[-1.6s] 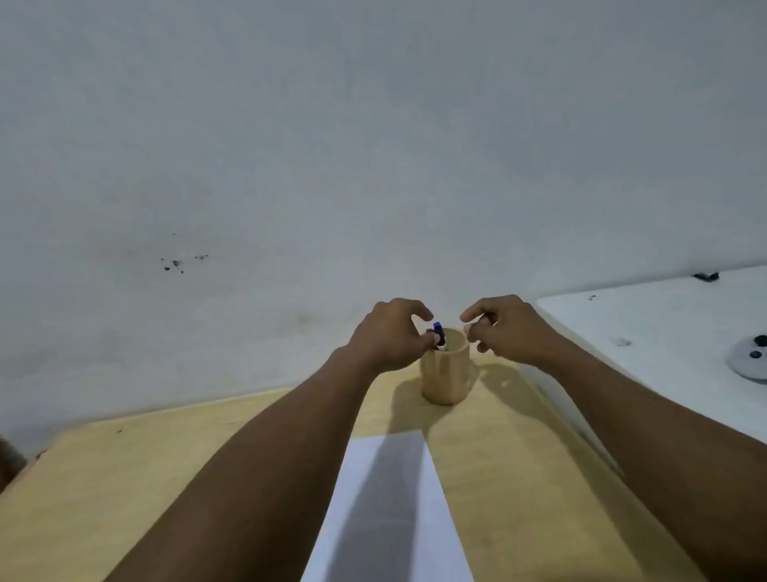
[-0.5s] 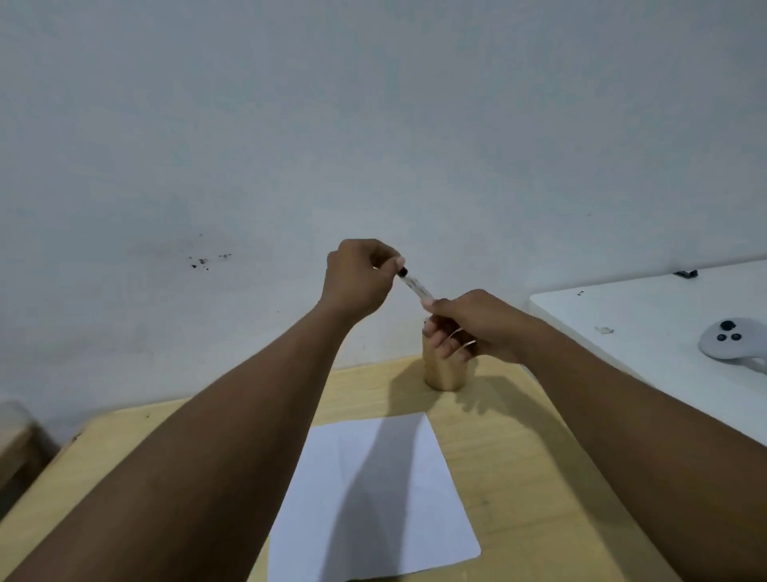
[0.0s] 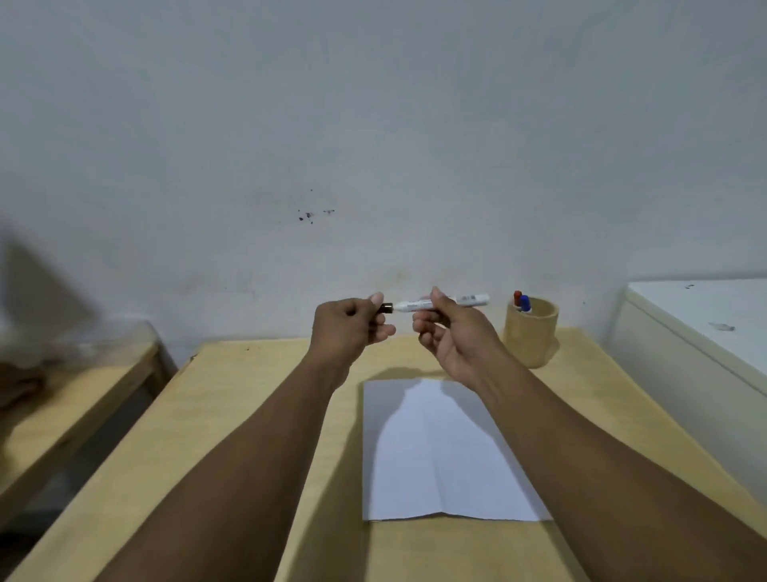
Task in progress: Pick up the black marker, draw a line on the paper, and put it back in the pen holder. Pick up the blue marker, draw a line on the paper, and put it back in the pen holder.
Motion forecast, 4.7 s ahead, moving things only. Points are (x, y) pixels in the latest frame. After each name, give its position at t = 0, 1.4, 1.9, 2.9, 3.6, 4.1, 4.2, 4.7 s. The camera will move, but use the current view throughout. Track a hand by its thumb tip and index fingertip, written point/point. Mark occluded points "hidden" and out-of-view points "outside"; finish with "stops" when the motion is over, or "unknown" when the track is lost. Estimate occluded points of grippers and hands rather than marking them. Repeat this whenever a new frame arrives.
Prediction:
black marker: (436, 304) (400, 374) (452, 338) (508, 299) (523, 269) (530, 294) (532, 299) (532, 305)
blue marker: (525, 305) (525, 305) (525, 305) (525, 305) (525, 305) (525, 305) (525, 305) (502, 288)
black marker cap: (386, 308) (361, 393) (355, 389) (449, 306) (490, 273) (519, 276) (523, 285) (532, 302)
blue marker cap: (525, 304) (525, 304) (525, 304) (525, 304) (525, 304) (525, 304) (525, 304) (498, 283)
left hand: (378, 298)/(383, 316) (368, 414)/(345, 377) (374, 391)/(350, 381) (447, 312)/(447, 309) (484, 272)/(487, 278) (513, 263)/(522, 263) (520, 271)/(529, 267) (526, 298)/(533, 279)
right hand: (433, 290)/(423, 304) (375, 386)/(374, 390) (419, 336)/(421, 343) (486, 292)/(485, 303) (546, 247)/(530, 294) (590, 278)/(587, 299) (582, 283)/(579, 302) (559, 311)/(559, 324)

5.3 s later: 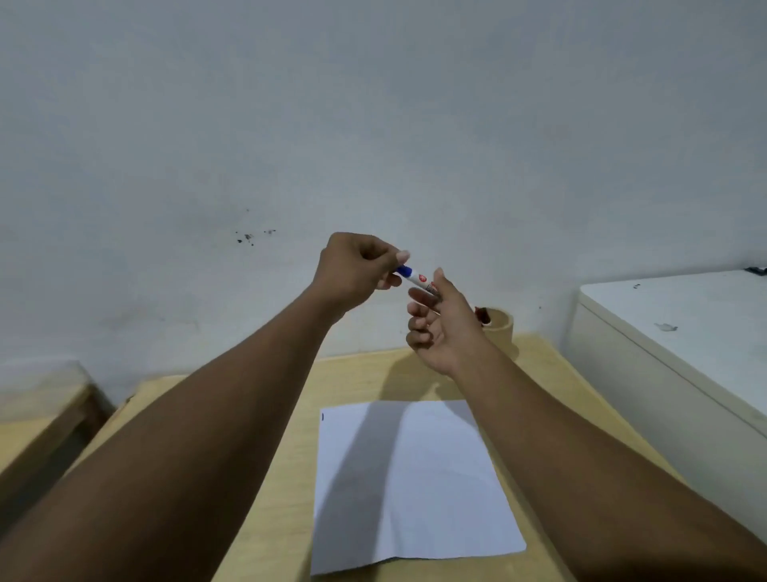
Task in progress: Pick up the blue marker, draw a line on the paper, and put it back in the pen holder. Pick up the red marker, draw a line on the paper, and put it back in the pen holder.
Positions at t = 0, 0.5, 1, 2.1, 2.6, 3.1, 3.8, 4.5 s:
blue marker: (419, 282) (389, 324) (370, 384) (411, 340) (470, 300) (464, 285) (478, 312) (478, 312)
red marker: (478, 313) (478, 313) (478, 313) (478, 313) hidden hidden hidden (431, 292)
blue marker cap: (404, 271) (278, 386) (301, 417) (316, 382) (417, 306) (435, 276) (478, 310) (478, 310)
red marker cap: (478, 313) (478, 313) (478, 313) (478, 313) hidden hidden hidden (416, 276)
left hand: (403, 255)/(399, 262) (272, 380)/(271, 389) (313, 427)/(307, 414) (311, 381)/(310, 381) (413, 303)/(415, 308) (433, 270)/(429, 281) (484, 315)/(479, 300) (412, 266)/(410, 271)
right hand: (433, 269)/(408, 296) (373, 316)/(364, 330) (338, 401)/(341, 403) (380, 344)/(378, 351) (438, 295)/(438, 305) (486, 264)/(479, 307) (520, 298)/(516, 318) (435, 277)/(412, 316)

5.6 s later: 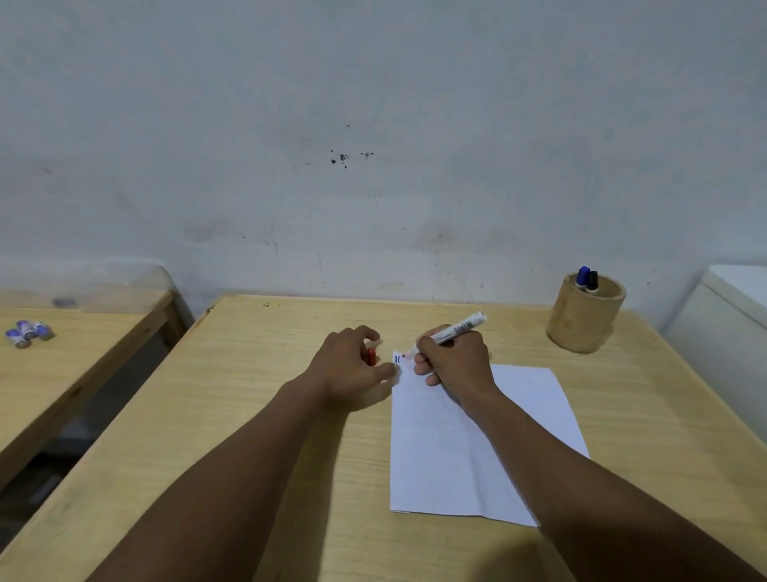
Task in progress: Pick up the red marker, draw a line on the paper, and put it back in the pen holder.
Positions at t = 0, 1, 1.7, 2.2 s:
red marker: (447, 334) (533, 271) (620, 256) (599, 247)
left hand: (397, 370)/(378, 345) (410, 283)/(406, 286) (553, 247)/(546, 257) (591, 219)/(579, 221)
right hand: (423, 344)/(419, 346) (497, 270)/(496, 274) (564, 244)/(560, 257) (648, 255)/(642, 276)

